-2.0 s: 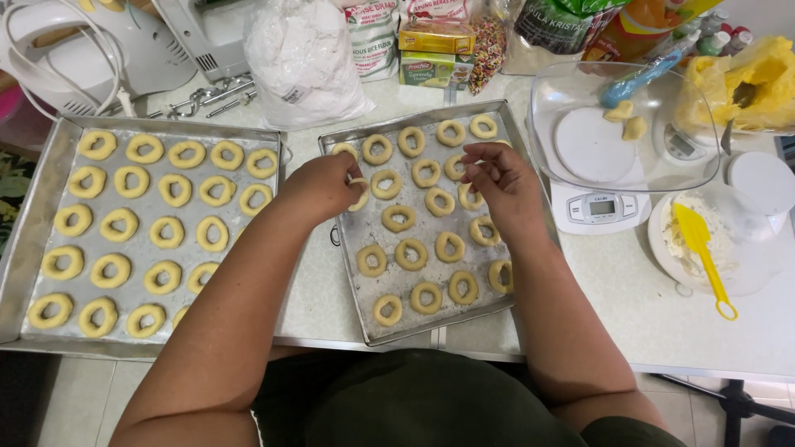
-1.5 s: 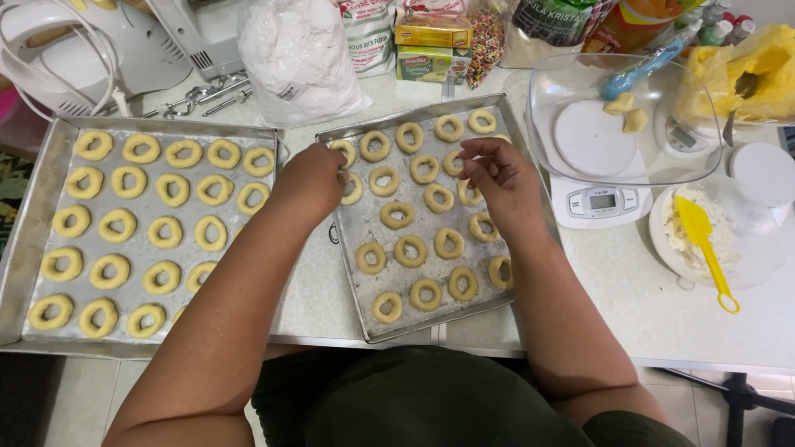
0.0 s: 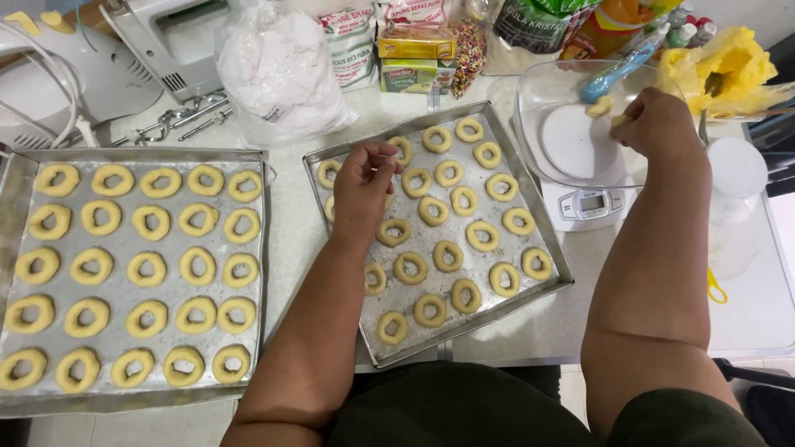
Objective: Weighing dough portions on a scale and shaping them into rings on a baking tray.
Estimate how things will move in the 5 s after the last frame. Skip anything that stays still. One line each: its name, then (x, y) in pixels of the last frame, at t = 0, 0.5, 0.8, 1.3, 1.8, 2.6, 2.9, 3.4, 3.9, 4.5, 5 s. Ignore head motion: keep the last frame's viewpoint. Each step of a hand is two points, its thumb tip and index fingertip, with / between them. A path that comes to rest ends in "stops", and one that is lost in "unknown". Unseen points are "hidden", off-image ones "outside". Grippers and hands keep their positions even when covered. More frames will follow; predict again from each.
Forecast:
small dough portion: (619, 122) (433, 169) (419, 168) (439, 171) (432, 169) (436, 173) (418, 172) (435, 172) (416, 174) (410, 173) (428, 175)
left hand: (391, 161)/(397, 155) (415, 167)/(422, 154) (425, 179)/(417, 154) (432, 186)/(428, 164) (429, 186)/(432, 171) (431, 186)/(429, 175) (417, 182)/(424, 168) (428, 186)/(434, 167) (416, 180)/(415, 175) (409, 184)/(407, 176) (433, 185)/(429, 175)
right hand: (616, 137)/(627, 124) (436, 173)/(430, 167) (422, 190)/(437, 144) (441, 173)/(437, 163) (440, 170)/(439, 160) (440, 166)/(434, 164) (422, 187)/(415, 171) (443, 168)/(435, 170) (429, 179)/(421, 176) (418, 190)/(414, 174) (440, 168)/(431, 171)

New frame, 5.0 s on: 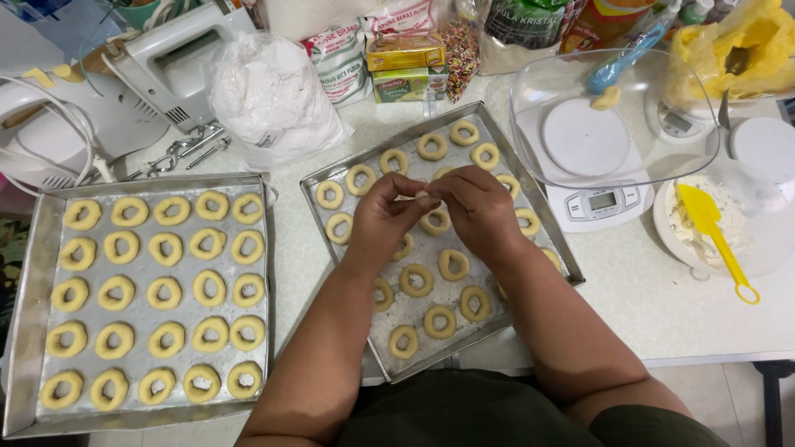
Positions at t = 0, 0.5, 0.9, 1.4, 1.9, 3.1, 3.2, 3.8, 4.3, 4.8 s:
left hand: (433, 200)/(428, 189) (413, 183)/(416, 187) (418, 188)/(413, 173) (425, 199)/(423, 178) (410, 186)/(411, 177) (422, 188)/(428, 188) (425, 188)/(432, 187) (429, 193)/(436, 179) (423, 191)/(434, 184) (418, 188)/(427, 181)
right hand: (439, 183)/(429, 187) (432, 186)/(426, 187) (430, 196)/(430, 171) (431, 191)/(432, 178) (425, 206)/(431, 167) (432, 191)/(431, 193) (434, 192)/(432, 198) (436, 187)/(435, 189) (425, 196)/(432, 186) (433, 188)/(431, 191)

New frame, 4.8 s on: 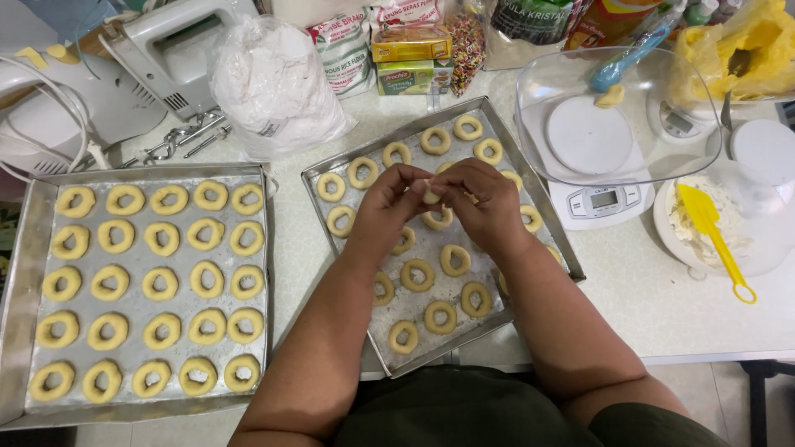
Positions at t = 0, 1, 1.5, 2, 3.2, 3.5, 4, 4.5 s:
left hand: (422, 180)/(431, 174) (431, 184)/(435, 176) (430, 185)/(435, 171) (446, 203)/(441, 179) (450, 201)/(438, 189) (435, 184)/(429, 175) (428, 179)/(429, 173) (443, 192)/(439, 182)
right hand: (437, 181)/(435, 184) (443, 183)/(441, 183) (438, 184)/(437, 164) (430, 193)/(432, 173) (437, 182)/(442, 177) (431, 192)/(433, 162) (434, 193)/(432, 169) (436, 176)/(438, 169)

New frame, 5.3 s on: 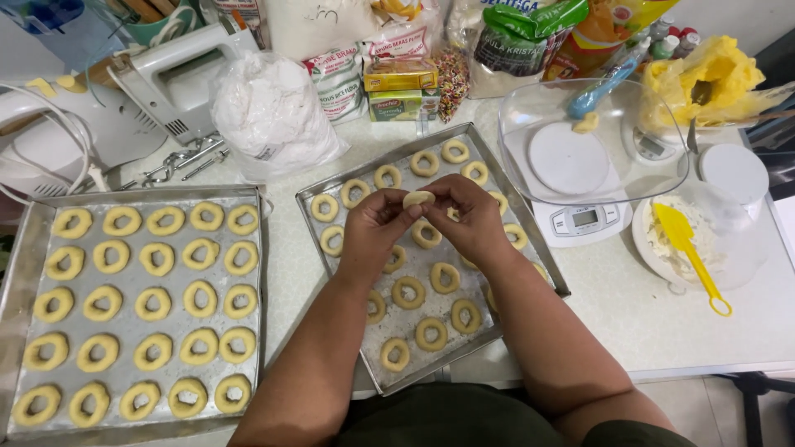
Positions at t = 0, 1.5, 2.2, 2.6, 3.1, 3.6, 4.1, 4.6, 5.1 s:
small dough portion: (419, 200) (426, 213) (417, 211) (425, 210) (426, 217) (422, 213) stops
left hand: (424, 206)/(420, 199) (423, 216)/(422, 227) (416, 209)/(416, 214) (428, 218)/(423, 217) (427, 217)/(422, 215) (420, 208)/(417, 215) (412, 207)/(409, 212) (404, 202)/(406, 209) (410, 205)/(410, 214)
right hand: (422, 205)/(421, 190) (427, 219)/(431, 217) (418, 229)/(422, 212) (433, 215)/(429, 203) (429, 219)/(428, 185) (427, 219)/(426, 180) (433, 221)/(431, 175) (420, 228)/(420, 206) (420, 222)/(420, 199)

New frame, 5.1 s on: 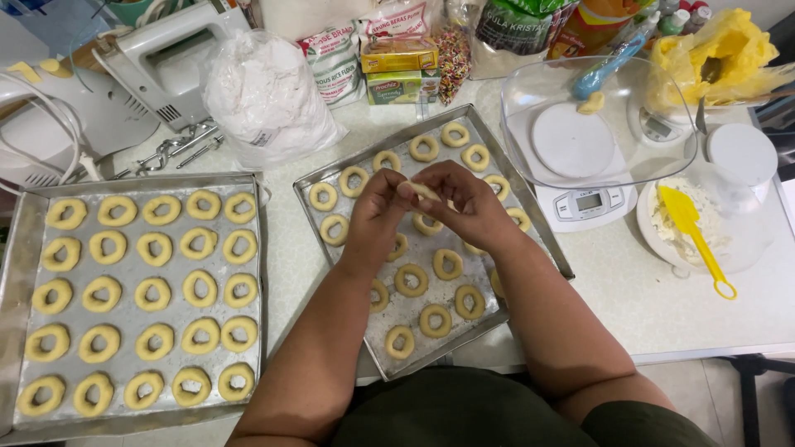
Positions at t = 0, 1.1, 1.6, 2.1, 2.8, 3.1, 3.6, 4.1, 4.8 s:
left hand: (410, 185)/(410, 194) (423, 194)/(422, 199) (424, 201)/(412, 177) (412, 193)/(405, 162) (420, 190)/(416, 163) (412, 187)/(401, 168) (408, 186)/(396, 165) (411, 187)/(403, 167) (420, 193)/(418, 181)
right hand: (421, 203)/(420, 178) (428, 194)/(433, 151) (430, 188)/(429, 179) (440, 174)/(434, 162) (419, 195)/(414, 174) (429, 186)/(422, 176) (430, 188)/(426, 171) (428, 190)/(421, 169) (435, 179)/(426, 175)

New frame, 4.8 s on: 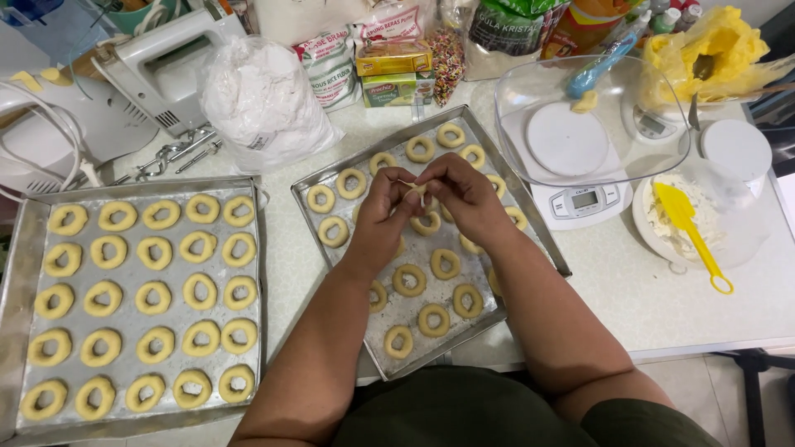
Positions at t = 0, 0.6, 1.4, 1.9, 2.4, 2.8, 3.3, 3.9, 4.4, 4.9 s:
left hand: (416, 195)/(414, 183) (398, 185)/(398, 185) (411, 192)/(405, 176) (407, 189)/(401, 178) (414, 193)/(407, 174) (406, 187)/(404, 177) (407, 191)/(403, 172) (399, 184)/(391, 170) (405, 189)/(401, 173) (413, 193)/(410, 177)
right hand: (431, 181)/(422, 177) (411, 206)/(413, 189) (429, 181)/(418, 172) (421, 188)/(412, 182) (418, 193)/(413, 185) (415, 202)/(415, 179) (434, 176)/(427, 156) (412, 197)/(408, 170) (409, 194)/(409, 179) (423, 182)/(420, 172)

